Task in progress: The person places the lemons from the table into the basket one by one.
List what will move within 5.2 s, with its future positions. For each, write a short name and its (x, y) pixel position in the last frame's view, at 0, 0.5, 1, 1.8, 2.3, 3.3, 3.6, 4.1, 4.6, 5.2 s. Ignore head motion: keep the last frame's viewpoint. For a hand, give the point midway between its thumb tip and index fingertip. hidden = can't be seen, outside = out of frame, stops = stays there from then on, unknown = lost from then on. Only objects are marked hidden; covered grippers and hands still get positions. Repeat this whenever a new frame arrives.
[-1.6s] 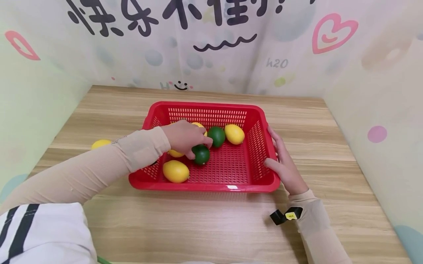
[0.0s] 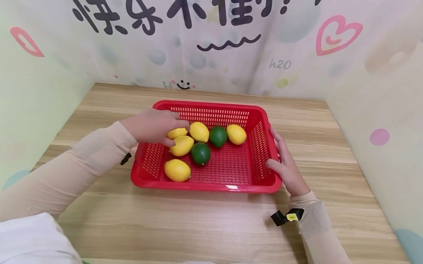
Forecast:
yellow lemon: (107, 147) (107, 147) (107, 147) (107, 147) (107, 147) (107, 147) (108, 145) (104, 132) (111, 119) (121, 112)
left hand: (179, 140) (170, 136) (149, 132) (118, 140) (109, 146) (106, 150) (107, 149) (103, 136) (110, 123) (121, 116)

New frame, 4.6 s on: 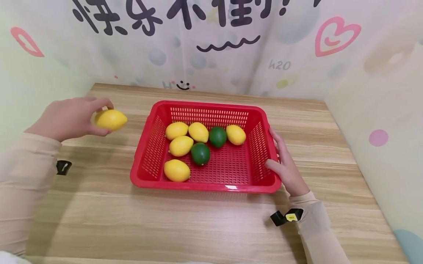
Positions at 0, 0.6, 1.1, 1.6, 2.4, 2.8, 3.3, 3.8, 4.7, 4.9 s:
yellow lemon: (111, 120) (121, 113) (134, 106) (150, 104) (174, 107) (185, 111) (195, 116) (203, 122) (216, 134) (219, 139)
left hand: (110, 123) (121, 116) (134, 108) (149, 107) (173, 108) (183, 112) (195, 118) (202, 125) (216, 135) (219, 140)

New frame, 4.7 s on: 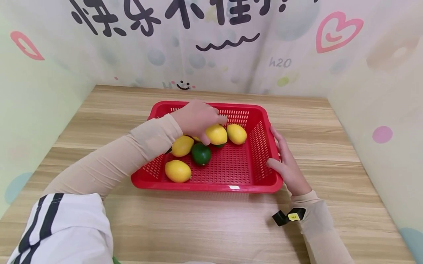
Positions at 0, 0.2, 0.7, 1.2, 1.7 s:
yellow lemon: (215, 134) (218, 139) (222, 148) (224, 157) (227, 156)
left hand: (216, 135) (219, 140) (223, 149) (225, 156) (227, 155)

